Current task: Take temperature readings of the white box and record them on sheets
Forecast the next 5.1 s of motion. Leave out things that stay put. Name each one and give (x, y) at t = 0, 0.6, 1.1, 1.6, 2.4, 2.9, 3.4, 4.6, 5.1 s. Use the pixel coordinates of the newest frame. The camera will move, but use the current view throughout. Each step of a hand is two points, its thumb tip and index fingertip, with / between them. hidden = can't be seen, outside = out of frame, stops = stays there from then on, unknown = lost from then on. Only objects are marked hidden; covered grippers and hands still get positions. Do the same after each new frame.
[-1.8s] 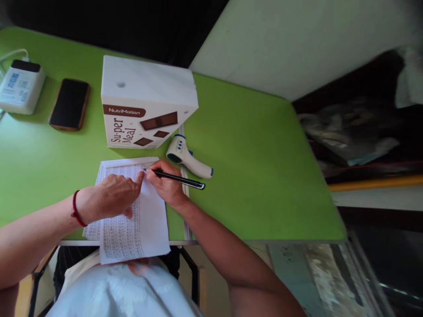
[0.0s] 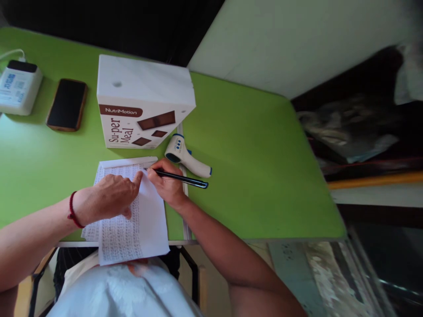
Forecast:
black pen: (176, 177) (175, 177) (176, 195) (136, 212) stops
white and blue infrared thermometer: (186, 157) (186, 157) (186, 157) (186, 157) (168, 172) (162, 173) (161, 175) stops
white Super Meal box: (143, 104) (143, 104) (143, 104) (143, 104) (145, 109) (151, 118) stops
left hand: (126, 213)/(138, 172) (127, 213)/(139, 172) (120, 203)/(132, 175) unknown
right hand: (149, 168)/(152, 175) (149, 168)/(151, 175) (159, 168)/(151, 171) (164, 168)/(157, 160) (159, 178)/(153, 173) (148, 179)/(149, 184) (149, 180)/(145, 176) (149, 179)/(145, 176) (149, 183)/(146, 177)

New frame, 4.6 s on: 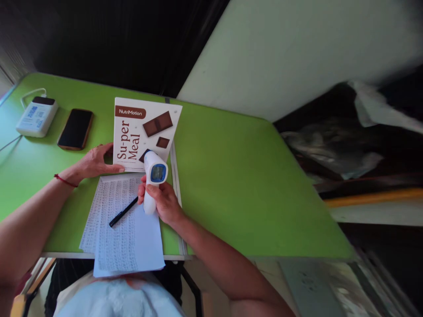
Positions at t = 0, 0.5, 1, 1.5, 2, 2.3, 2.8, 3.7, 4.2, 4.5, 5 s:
black pen: (128, 208) (128, 208) (128, 208) (128, 208) (128, 208) (134, 196) (170, 184) (164, 189) (166, 189) stops
white and blue infrared thermometer: (153, 180) (153, 179) (154, 179) (170, 166) (172, 170) stops
white Super Meal box: (144, 135) (144, 134) (145, 133) (132, 125) stops
left hand: (126, 170)/(124, 154) (127, 171)/(123, 154) (127, 169)/(121, 152) (114, 156)/(110, 137) (119, 189)/(116, 184) (118, 201)/(133, 181) (130, 209)/(130, 184) (128, 209)/(135, 185) stops
right hand: (143, 184)/(141, 183) (143, 186)/(142, 184) (143, 186)/(141, 186) (164, 173)/(170, 161) (147, 190)/(140, 189) (154, 190)/(151, 192) (151, 180)/(152, 179) (146, 180)/(150, 186) stops

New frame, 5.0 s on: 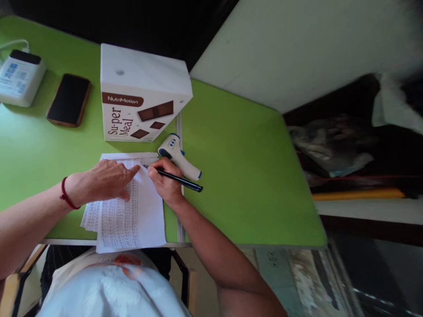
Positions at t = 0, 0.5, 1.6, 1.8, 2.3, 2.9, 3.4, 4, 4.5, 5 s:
black pen: (173, 177) (173, 177) (175, 177) (175, 177) (174, 177) (131, 203) (120, 195) stops
white and blue infrared thermometer: (178, 157) (178, 157) (178, 157) (178, 157) (178, 157) (178, 157) (175, 151) (175, 157) (160, 160) (157, 161)
white Super Meal box: (143, 95) (143, 95) (143, 95) (143, 95) (143, 95) (143, 95) (141, 96) (144, 95) (152, 101) (151, 101)
left hand: (126, 194)/(134, 169) (125, 194)/(133, 169) (125, 194)/(137, 163) (125, 194)/(137, 164) (125, 193)/(136, 165) (108, 149)/(96, 147) (115, 134)/(105, 111) (120, 127)/(115, 120) (123, 136)/(120, 131) (122, 144)/(121, 129)
right hand: (149, 166)/(152, 173) (149, 166)/(152, 172) (151, 166)/(154, 173) (152, 165)/(154, 172) (150, 165)/(153, 172) (148, 178)/(139, 182) (159, 165)/(160, 154) (168, 161)/(159, 162) (149, 166)/(147, 170) (149, 168)/(142, 170)

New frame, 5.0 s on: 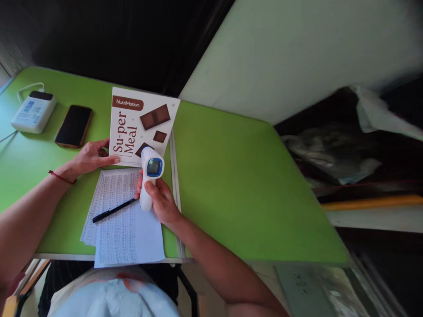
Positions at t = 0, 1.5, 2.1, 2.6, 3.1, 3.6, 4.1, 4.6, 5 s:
white and blue infrared thermometer: (150, 175) (151, 175) (152, 175) (153, 176) (151, 176) (153, 176) (155, 175) (173, 166) (173, 166)
white Super Meal box: (141, 127) (142, 127) (142, 127) (142, 127) (143, 127) (142, 127) (143, 128) (133, 121) (137, 124)
left hand: (122, 161)/(121, 147) (123, 161)/(122, 149) (123, 162)/(121, 149) (123, 162)/(122, 147) (123, 163)/(121, 148) (123, 163)/(121, 148) (123, 161)/(122, 140) (115, 155)/(111, 136) (114, 156)/(109, 140)
right hand: (145, 182)/(140, 184) (144, 181)/(140, 184) (144, 181)/(141, 184) (145, 181)/(141, 184) (142, 186)/(142, 182) (146, 181)/(137, 183) (148, 183)/(143, 184) (165, 173)/(171, 169) (164, 173)/(175, 165)

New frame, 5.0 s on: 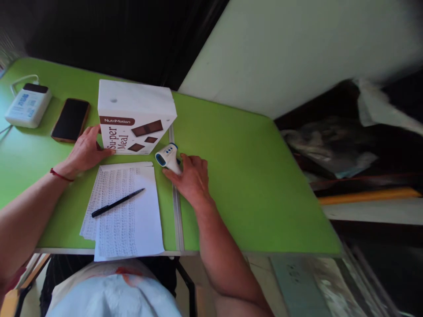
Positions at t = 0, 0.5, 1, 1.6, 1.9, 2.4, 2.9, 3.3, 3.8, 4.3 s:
black pen: (118, 202) (118, 202) (190, 167) (166, 179) (164, 179) (164, 179) (165, 179) stops
left hand: (112, 152)/(106, 135) (117, 188)/(118, 181) (122, 194)/(126, 174) (127, 209)/(136, 177) stops
right hand: (163, 168)/(173, 160) (131, 196)/(126, 195) (162, 173)/(164, 173) (145, 174)/(148, 178) stops

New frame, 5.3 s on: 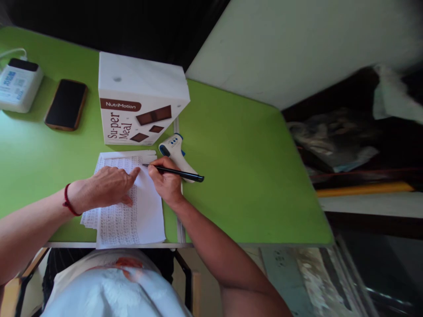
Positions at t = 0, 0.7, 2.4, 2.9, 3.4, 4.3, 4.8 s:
black pen: (173, 172) (172, 172) (136, 192) stops
white and blue infrared thermometer: (177, 157) (177, 157) (177, 157) (177, 157) (192, 142) (142, 158) (141, 158)
white Super Meal box: (141, 100) (141, 100) (136, 103) (136, 103) (132, 102) stops
left hand: (127, 200)/(136, 169) (128, 200)/(136, 169) (117, 131)/(115, 125) (119, 133)/(113, 124) (115, 129)/(111, 124) (111, 131)/(108, 133) (117, 141)/(111, 129)

